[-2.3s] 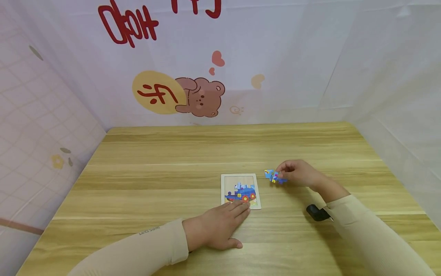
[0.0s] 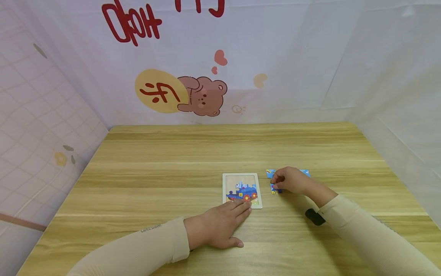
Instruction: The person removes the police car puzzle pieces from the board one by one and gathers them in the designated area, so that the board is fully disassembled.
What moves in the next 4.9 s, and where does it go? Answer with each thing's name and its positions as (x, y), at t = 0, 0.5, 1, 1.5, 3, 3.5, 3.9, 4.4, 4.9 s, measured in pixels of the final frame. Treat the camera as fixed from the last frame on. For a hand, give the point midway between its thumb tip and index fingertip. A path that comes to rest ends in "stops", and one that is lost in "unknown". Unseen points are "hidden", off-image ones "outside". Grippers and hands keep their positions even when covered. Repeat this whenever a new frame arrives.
blue puzzle piece with cartoon eyes: (241, 189) (241, 189) (241, 189) (241, 189) (241, 189) (241, 187) (245, 183) (264, 175) (283, 177)
right hand: (274, 188) (273, 189) (268, 182) (250, 180) (240, 185) (241, 184) (244, 180) (265, 171) (285, 173)

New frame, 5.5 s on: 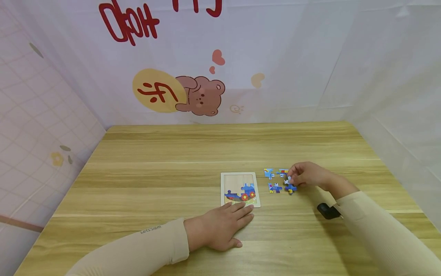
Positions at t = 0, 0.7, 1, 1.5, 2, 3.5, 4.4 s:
right hand: (290, 182) (288, 184) (288, 184) (288, 185) (288, 185) (258, 183) (247, 189)

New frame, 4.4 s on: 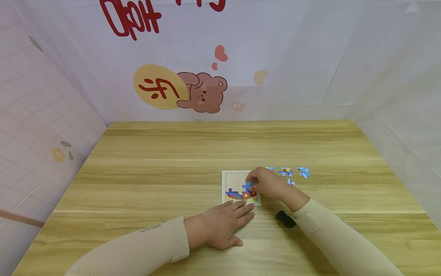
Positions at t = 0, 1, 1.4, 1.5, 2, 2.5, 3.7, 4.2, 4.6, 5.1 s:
blue puzzle piece with car rear: (249, 186) (248, 186) (248, 186) (248, 186) (248, 186) (249, 185) (293, 179) (303, 181) (308, 183) (309, 187)
right hand: (249, 187) (249, 187) (249, 187) (249, 187) (250, 187) (250, 186) (291, 178) (303, 180) (308, 183) (309, 187)

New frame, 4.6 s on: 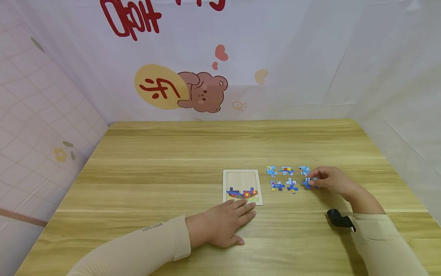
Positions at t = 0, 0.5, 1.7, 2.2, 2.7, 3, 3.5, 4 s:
right hand: (309, 183) (310, 186) (310, 187) (311, 187) (310, 187) (307, 177) (278, 172) (250, 178)

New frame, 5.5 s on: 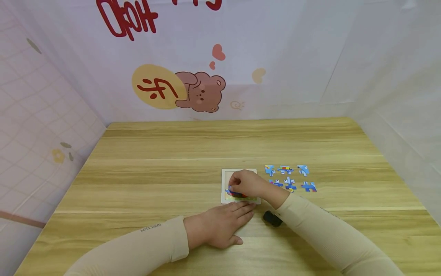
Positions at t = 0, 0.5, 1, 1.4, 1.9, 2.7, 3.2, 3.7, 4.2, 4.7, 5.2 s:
yellow and blue corner puzzle piece: (229, 194) (230, 194) (230, 190) (240, 185) (257, 184) (277, 196) (278, 202) stops
right hand: (231, 190) (230, 191) (231, 187) (240, 181) (257, 180) (276, 193) (278, 198) stops

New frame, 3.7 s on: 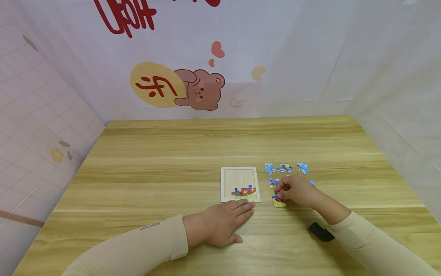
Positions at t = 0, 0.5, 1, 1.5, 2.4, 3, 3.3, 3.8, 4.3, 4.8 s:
puzzle piece with red wheel: (241, 193) (241, 193) (241, 193) (241, 193) (241, 193) (241, 193) (240, 193) (240, 194) (240, 193) (249, 185)
right hand: (278, 197) (278, 197) (278, 197) (278, 198) (256, 187) (240, 190) (238, 191) (238, 193) (239, 191) (249, 183)

